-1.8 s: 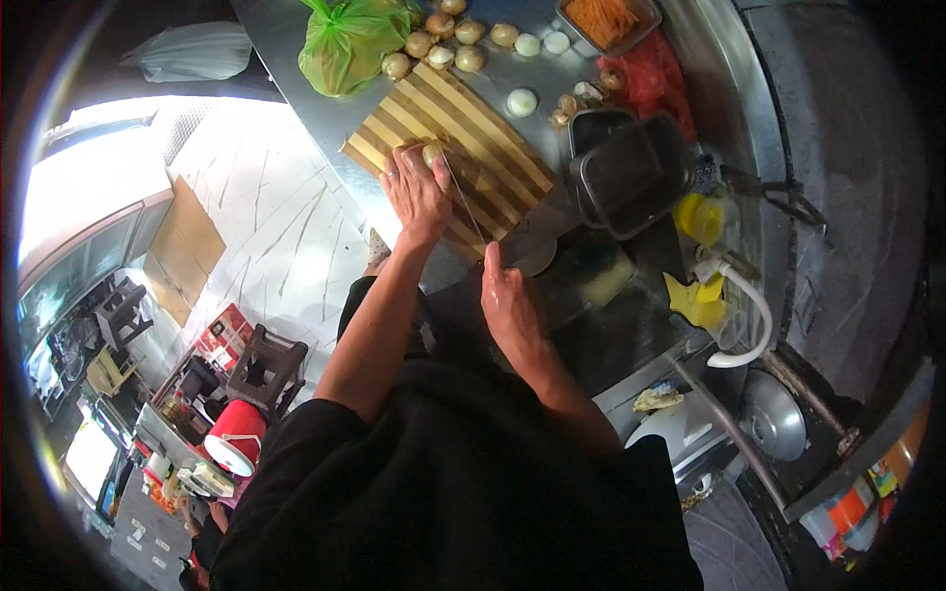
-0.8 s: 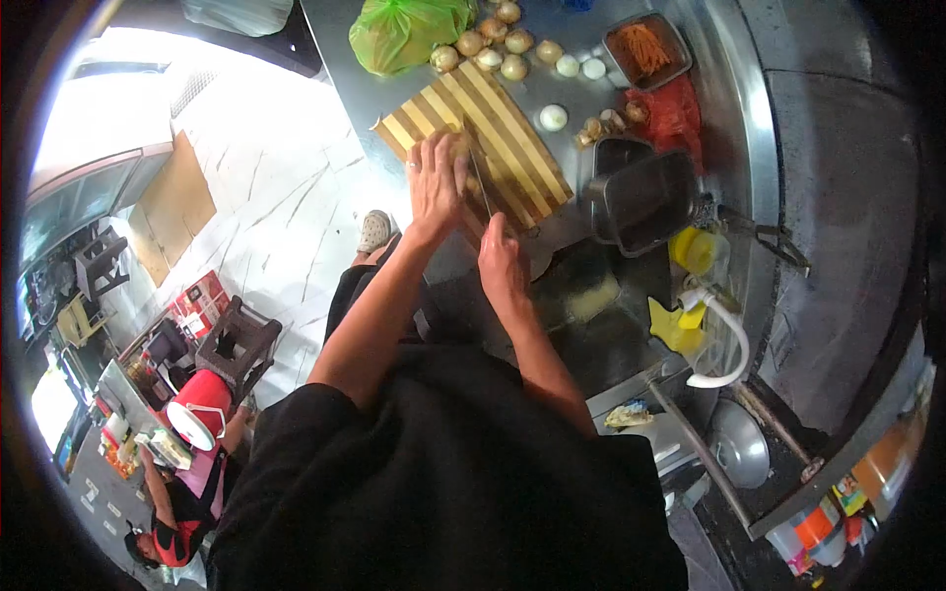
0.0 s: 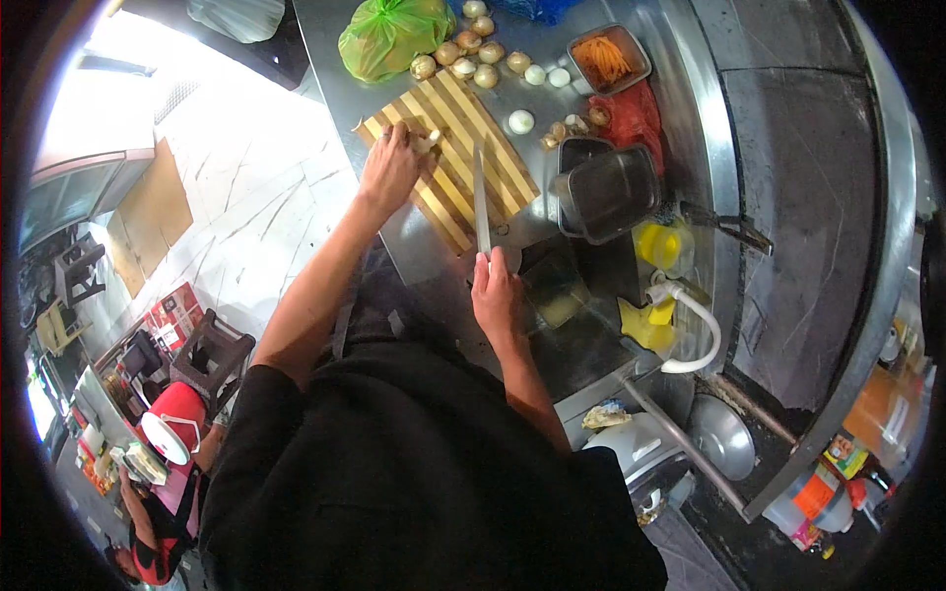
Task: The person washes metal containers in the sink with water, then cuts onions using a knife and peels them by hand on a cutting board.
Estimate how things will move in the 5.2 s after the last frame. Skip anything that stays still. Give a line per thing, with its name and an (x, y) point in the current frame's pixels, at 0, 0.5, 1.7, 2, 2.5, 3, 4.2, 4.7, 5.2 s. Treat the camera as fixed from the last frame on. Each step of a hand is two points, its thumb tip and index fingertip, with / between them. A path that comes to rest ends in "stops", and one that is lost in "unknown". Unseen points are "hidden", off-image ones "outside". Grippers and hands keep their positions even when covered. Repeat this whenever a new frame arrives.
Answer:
white-handled kitchen knife: (482, 216) (450, 209) (434, 199) (435, 196) (432, 196) (424, 189) (439, 195) (496, 193) (463, 207)
small yellowish onion: (420, 145) (413, 143) (403, 152) (401, 149) (400, 150) (397, 148) (397, 155) (419, 195) (404, 231)
left hand: (429, 153)/(419, 137) (419, 143)/(406, 140) (403, 153)/(396, 142) (406, 151)/(394, 141) (403, 151)/(394, 145) (404, 151)/(394, 143) (392, 155)/(386, 144) (426, 204)/(424, 177) (416, 258)/(420, 207)
right hand: (480, 257)/(487, 261) (451, 264)/(467, 222) (447, 264)/(448, 215) (449, 256)/(449, 210) (450, 267)/(445, 212) (441, 260)/(436, 205) (443, 237)/(454, 198) (490, 219)/(492, 222) (422, 235)/(442, 229)

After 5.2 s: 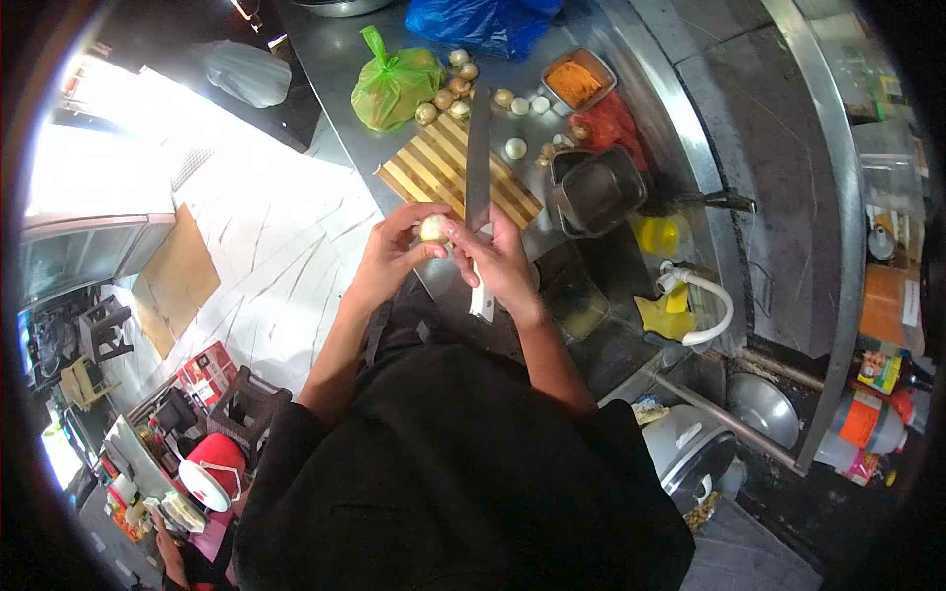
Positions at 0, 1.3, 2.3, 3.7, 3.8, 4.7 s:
white-handled kitchen knife: (477, 199) (512, 198) (473, 187) stops
small yellowish onion: (435, 229) (424, 211) hidden (470, 259) (462, 260) (447, 283)
left hand: (446, 249)/(445, 211) (426, 221)/(430, 193) (466, 252)/(467, 239) (445, 268)/(436, 250) (440, 271)/(438, 248) (416, 289)/(402, 269)
right hand: (450, 228)/(464, 225) (478, 253)/(484, 248) (479, 238)/(455, 223) (456, 273)/(471, 229) (449, 277)/(467, 229) (430, 299)/(441, 253)

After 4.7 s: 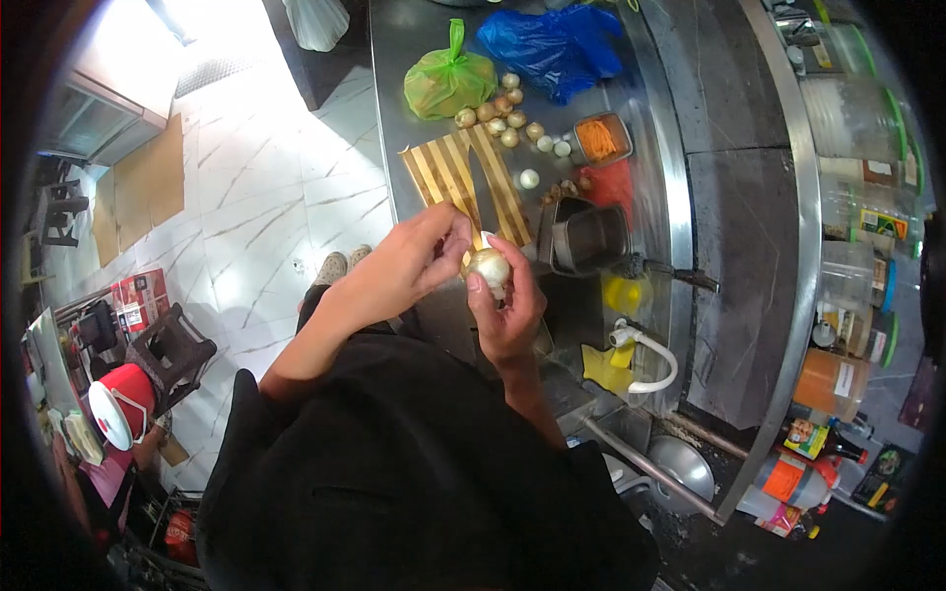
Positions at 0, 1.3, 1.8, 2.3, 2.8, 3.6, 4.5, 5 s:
small yellowish onion: (489, 269) (455, 266) (503, 262) (561, 339) (548, 324) (585, 244) (581, 240) (585, 260)
left hand: (467, 263)/(460, 241) (413, 260)/(438, 210) (483, 253)/(479, 251) (556, 337)/(560, 308) (522, 317)/(529, 304) (588, 240)/(586, 228) (579, 207)/(571, 214) (598, 251)/(591, 242)
right hand: (468, 278)/(491, 241) (431, 279)/(452, 243) (504, 271)/(502, 241) (562, 346)/(562, 315) (557, 338)/(554, 304) (566, 263)/(596, 237) (580, 256)/(584, 216) (588, 268)/(581, 233)

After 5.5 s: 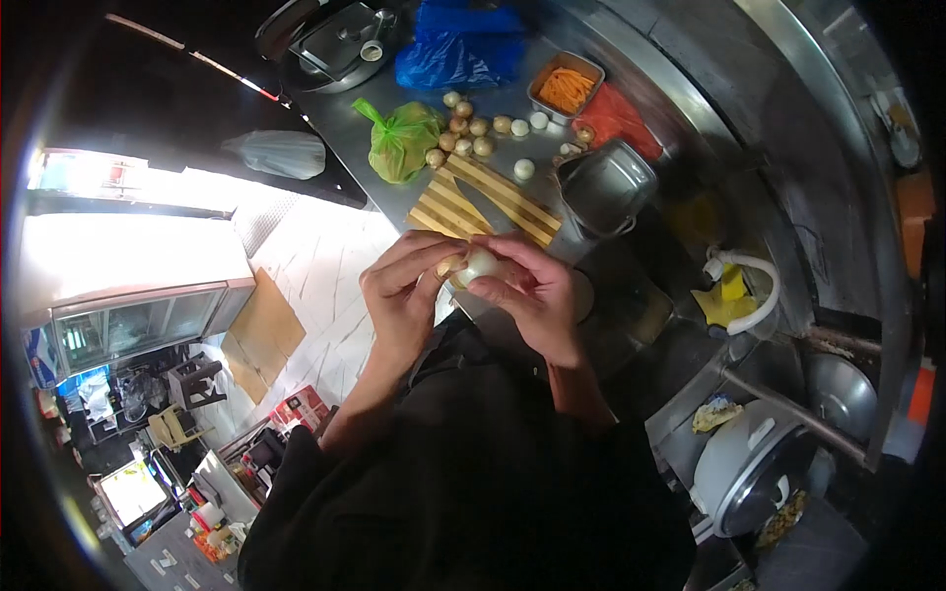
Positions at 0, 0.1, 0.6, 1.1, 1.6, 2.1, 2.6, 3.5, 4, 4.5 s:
small yellowish onion: (476, 267) (470, 267) (468, 246) (449, 220) (439, 223) (463, 265) (515, 280) (539, 271) (533, 266) (527, 269)
left hand: (460, 262)/(459, 249) (451, 255)/(449, 247) (466, 254)/(465, 222) (445, 233)/(450, 193) (442, 241)/(441, 202) (452, 251)/(466, 232) (492, 265)/(500, 250) (512, 239)/(517, 240) (515, 256)/(510, 249) (508, 249)/(508, 246)
right hand: (473, 288)/(477, 241) (465, 288)/(472, 239) (463, 269)/(476, 219) (473, 239)/(480, 222) (470, 236)/(476, 220) (461, 282)/(465, 238) (507, 295)/(531, 268) (530, 298)/(548, 251) (515, 295)/(553, 249) (517, 291)/(542, 246)

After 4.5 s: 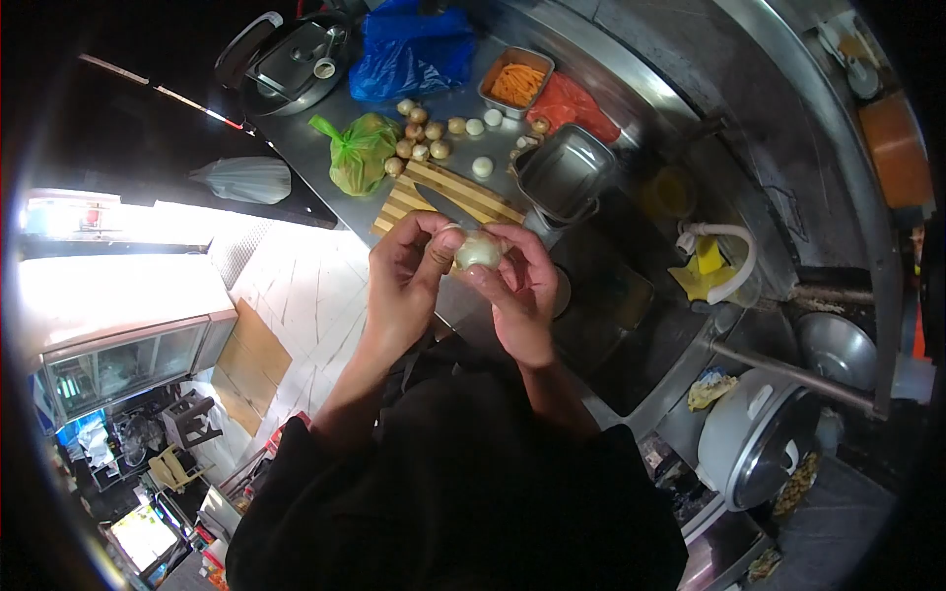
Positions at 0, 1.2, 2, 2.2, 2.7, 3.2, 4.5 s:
small yellowish onion: (477, 253) (463, 249) (467, 246) (462, 244) (459, 255) (460, 272) (463, 246)
left hand: (455, 234)/(455, 232) (438, 239)/(433, 232) (436, 240)/(440, 233) (437, 244)/(440, 229) (435, 257)/(437, 244) (425, 262)/(431, 252) (442, 247)/(434, 237)
right hand: (470, 276)/(491, 229) (449, 270)/(484, 229) (478, 250)/(472, 222) (461, 256)/(466, 216) (443, 285)/(472, 228) (460, 299)/(460, 244) (463, 263)/(460, 222)

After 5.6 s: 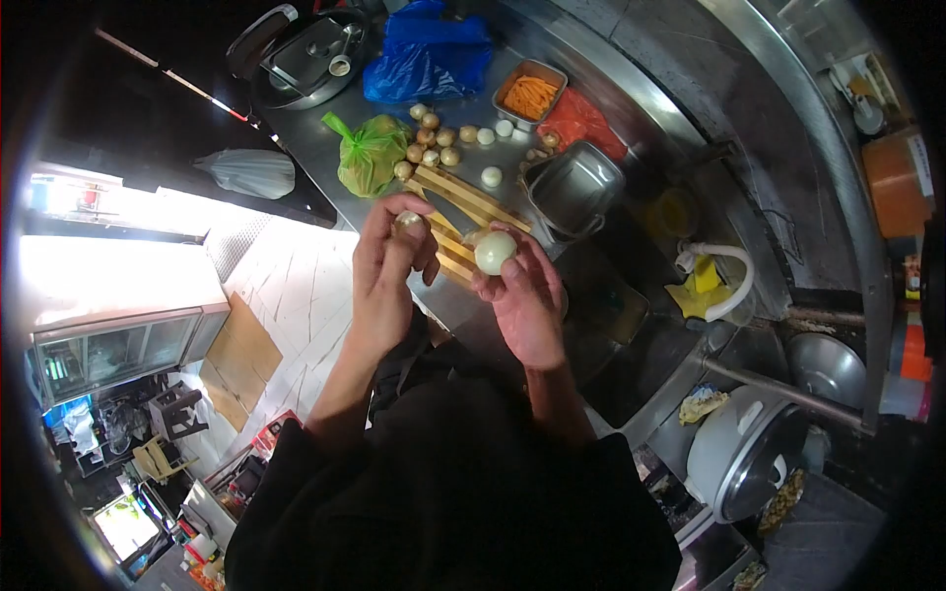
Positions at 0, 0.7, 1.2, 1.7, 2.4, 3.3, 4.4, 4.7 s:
small yellowish onion: (495, 253) (478, 272) (483, 263) (516, 267) (528, 221) (582, 208) (563, 182) (538, 177)
rectangular metal container: (575, 189) (575, 189) (575, 189) (575, 189) (575, 189) (573, 233) (558, 201) (546, 186)
peeled white onion: (491, 176) (491, 176) (491, 176) (491, 176) (496, 170) hidden hidden (563, 175)
papery onion skin: (406, 222) (445, 225) (467, 228) (499, 149) (511, 145) (511, 145) hidden hidden
left hand: (422, 228)/(427, 214) (465, 252)/(465, 247) (453, 206)/(452, 215) (500, 140)/(488, 140) (502, 183)/(495, 158) (532, 215)/(525, 191) (517, 139)/(501, 121) (527, 139)/(510, 124)
right hand: (508, 260)/(496, 225) (481, 296)/(474, 239) (480, 289)/(484, 238) (514, 277)/(516, 260) (524, 228)/(531, 214) (598, 252)/(604, 243) (574, 221)/(584, 219) (556, 211)/(563, 210)

